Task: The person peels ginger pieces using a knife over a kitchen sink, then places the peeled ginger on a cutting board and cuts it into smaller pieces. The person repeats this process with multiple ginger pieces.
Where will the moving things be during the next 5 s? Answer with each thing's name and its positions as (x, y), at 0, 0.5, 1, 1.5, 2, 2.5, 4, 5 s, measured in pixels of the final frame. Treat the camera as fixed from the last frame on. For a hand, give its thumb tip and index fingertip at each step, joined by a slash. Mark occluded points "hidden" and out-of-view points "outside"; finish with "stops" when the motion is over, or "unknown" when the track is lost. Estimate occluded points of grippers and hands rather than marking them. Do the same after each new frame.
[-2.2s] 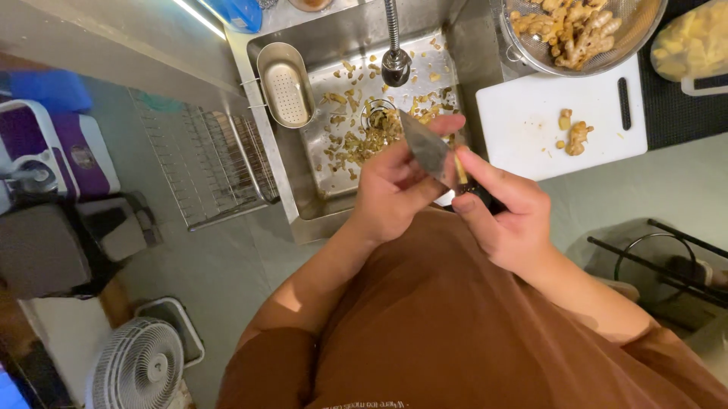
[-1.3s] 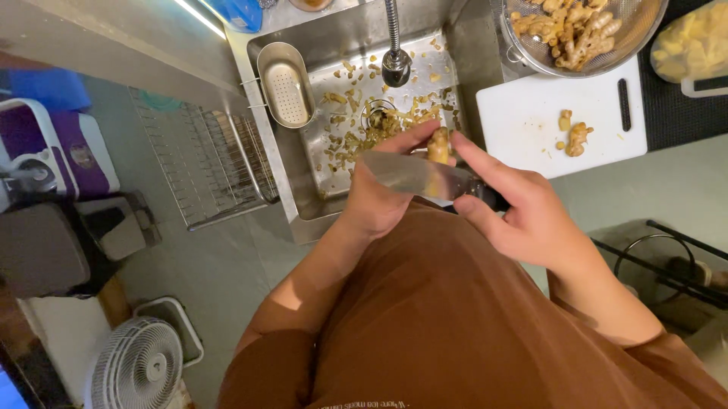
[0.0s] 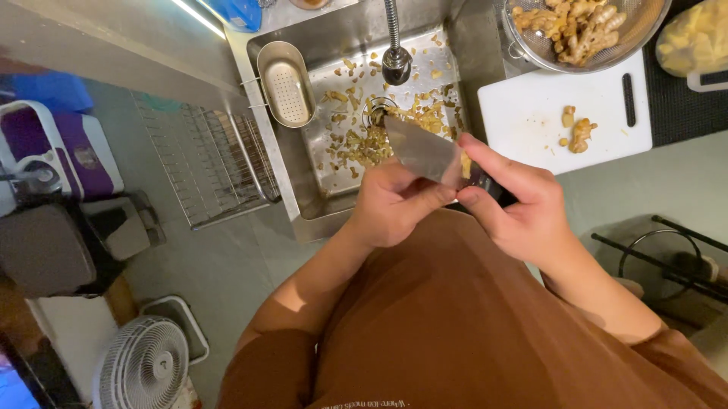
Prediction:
black-handled kitchen knife: (447, 162) (486, 122) (452, 156) (438, 200) (477, 139) (440, 190) (460, 142) (436, 202)
small finger-shaped ginger piece: (464, 162) (447, 161) (436, 146) (436, 166) (447, 170) (443, 160) (422, 147) (434, 162)
left hand: (452, 196)/(453, 171) (440, 178)/(443, 139) (438, 172)/(431, 119) (424, 191)/(431, 143) (448, 197)/(444, 147) (446, 200)/(437, 135) (431, 176)/(418, 121) (421, 196)/(426, 134)
right hand: (461, 193)/(472, 141) (503, 150)/(480, 109) (479, 185)/(469, 137) (456, 214)/(450, 151) (490, 159)/(475, 121) (468, 208)/(456, 152) (475, 160)/(471, 117) (466, 206)/(463, 149)

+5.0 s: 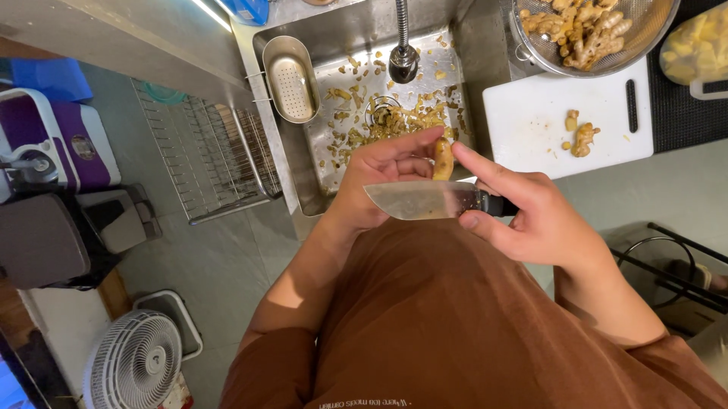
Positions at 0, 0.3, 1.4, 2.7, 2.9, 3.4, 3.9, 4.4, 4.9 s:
black-handled kitchen knife: (444, 200) (441, 201) (454, 171) (441, 183) (446, 155) (461, 126) (444, 186) (444, 180) (448, 169)
small finger-shaped ginger piece: (442, 160) (443, 161) (461, 200) (451, 168) (451, 184) (433, 139) (446, 151) (453, 150) (459, 153)
left hand: (429, 194)/(435, 132) (433, 192)/(435, 137) (457, 226)/(460, 184) (445, 207)/(445, 158) (454, 209)/(455, 169) (430, 164)/(426, 109) (445, 189)/(438, 122) (444, 195)/(442, 133) (453, 201)/(455, 144)
right hand: (474, 205)/(472, 148) (464, 214)/(462, 158) (470, 198)/(470, 160) (454, 205)/(465, 153) (459, 188)/(469, 144) (493, 163)/(478, 127) (469, 205)/(466, 146) (464, 201)/(464, 157) (470, 194)/(469, 152)

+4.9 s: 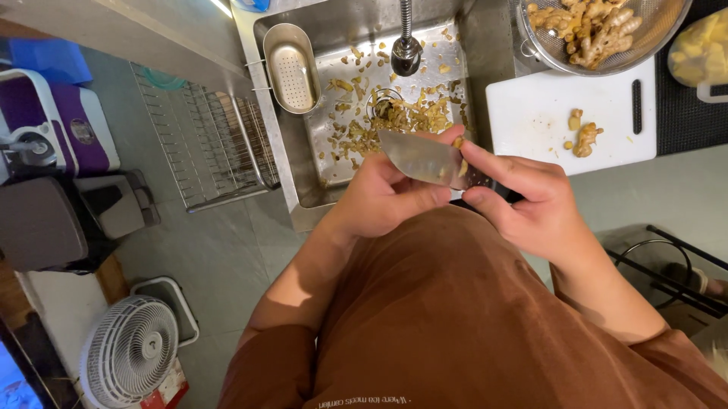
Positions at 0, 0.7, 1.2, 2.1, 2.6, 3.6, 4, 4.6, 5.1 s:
black-handled kitchen knife: (446, 166) (504, 125) (496, 137) (466, 134) (448, 159) (484, 132) (447, 161) (445, 153) (481, 111)
small finger-shaped ginger piece: (457, 150) (447, 151) (443, 141) (437, 132) (455, 137) (438, 136) (455, 141) (437, 144) (421, 146)
left hand: (449, 199)/(453, 140) (445, 172)/(454, 126) (434, 160)/(440, 124) (430, 144)/(436, 119) (444, 160)/(448, 135) (435, 158)/(432, 124) (436, 162)/(441, 142) (431, 166)/(432, 158) (422, 163)/(419, 134)
right hand: (467, 192)/(468, 149) (524, 155)/(491, 118) (512, 156)/(499, 111) (494, 163)/(511, 102) (460, 184)/(466, 122) (502, 144)/(491, 90) (469, 187)/(469, 125) (465, 180)/(462, 140) (502, 141)/(496, 88)

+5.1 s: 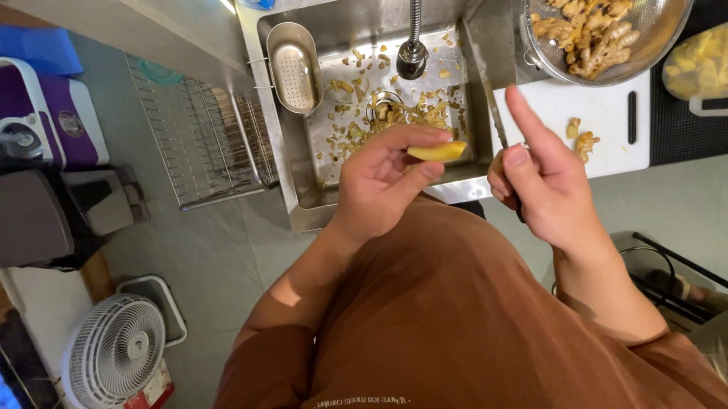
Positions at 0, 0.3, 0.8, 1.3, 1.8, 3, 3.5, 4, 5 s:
black-handled kitchen knife: (496, 118) (483, 151) (453, 185) (448, 173) (452, 177) (470, 164) (442, 201) (436, 195) (442, 174)
small finger-shaped ginger piece: (438, 151) (441, 150) (441, 149) (443, 143) (438, 158) (441, 149) (450, 162) stops
left hand: (438, 168)/(437, 139) (435, 167)/(434, 132) (446, 176)/(438, 124) (443, 167)/(434, 122) (451, 193)/(445, 131) (440, 175)/(443, 124) (444, 186)/(453, 138) (444, 191)/(454, 141) (449, 197)/(451, 145)
right hand: (516, 148)/(512, 96) (506, 181)/(489, 130) (479, 209)/(470, 156) (472, 204)/(471, 170) (480, 210)/(455, 183) (498, 196)/(500, 143) (468, 223)/(460, 164) (460, 218)/(459, 171) (464, 208)/(465, 158)

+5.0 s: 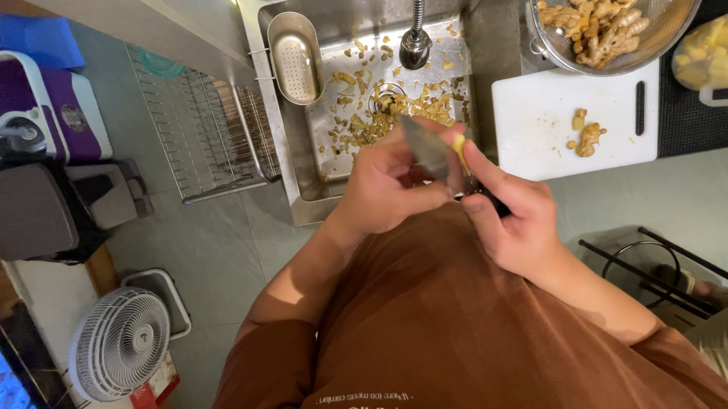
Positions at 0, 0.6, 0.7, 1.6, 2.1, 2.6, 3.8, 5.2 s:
black-handled kitchen knife: (447, 165) (495, 136) (494, 137) (451, 163) (451, 160) (448, 183) (442, 190) (456, 179)
small finger-shaped ginger piece: (458, 148) (450, 134) (447, 133) (450, 137) (462, 142) (454, 155) (437, 150) (437, 167)
left hand: (454, 188)/(456, 135) (443, 158)/(444, 105) (439, 156)/(439, 101) (438, 158)/(430, 129) (457, 163)/(434, 145) (452, 188)/(438, 159) (431, 158)/(430, 131) (442, 175)/(448, 157)
right hand: (469, 199)/(471, 148) (513, 152)/(499, 102) (512, 149)/(499, 100) (472, 190)/(480, 130) (469, 191)/(480, 137) (463, 205)/(479, 159) (466, 210)/(464, 146) (474, 210)/(473, 171)

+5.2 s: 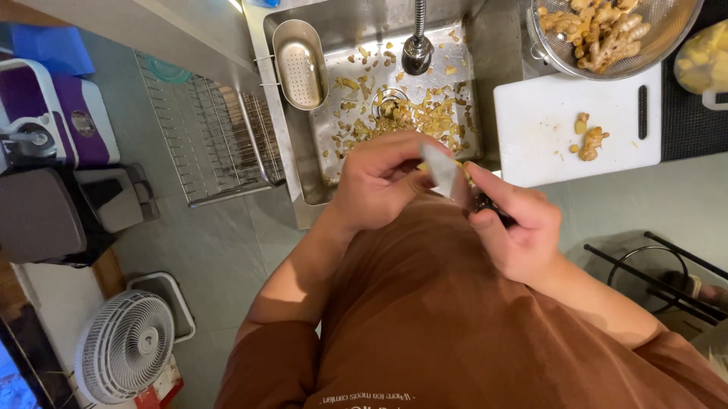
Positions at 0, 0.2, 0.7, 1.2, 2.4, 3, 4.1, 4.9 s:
black-handled kitchen knife: (457, 182) (517, 129) (477, 115) (502, 129) (582, 164) (568, 169) (569, 166) (554, 162)
small finger-shaped ginger piece: (438, 169) (439, 194) (421, 148) (452, 149) (559, 148) (569, 147) stops
left hand: (443, 177)/(448, 159) (438, 196)/(447, 175) (422, 159)/(417, 125) (454, 153)/(456, 142) (549, 164)/(557, 157) (566, 160)/(568, 154) (556, 165)/(560, 157) (558, 162)/(561, 156)
right hand: (475, 212)/(474, 173) (518, 163)/(488, 176) (491, 131)/(474, 101) (505, 169)/(529, 123) (577, 197)/(573, 200) (567, 200)/(563, 200) (562, 199)/(561, 202) (541, 194)/(545, 201)

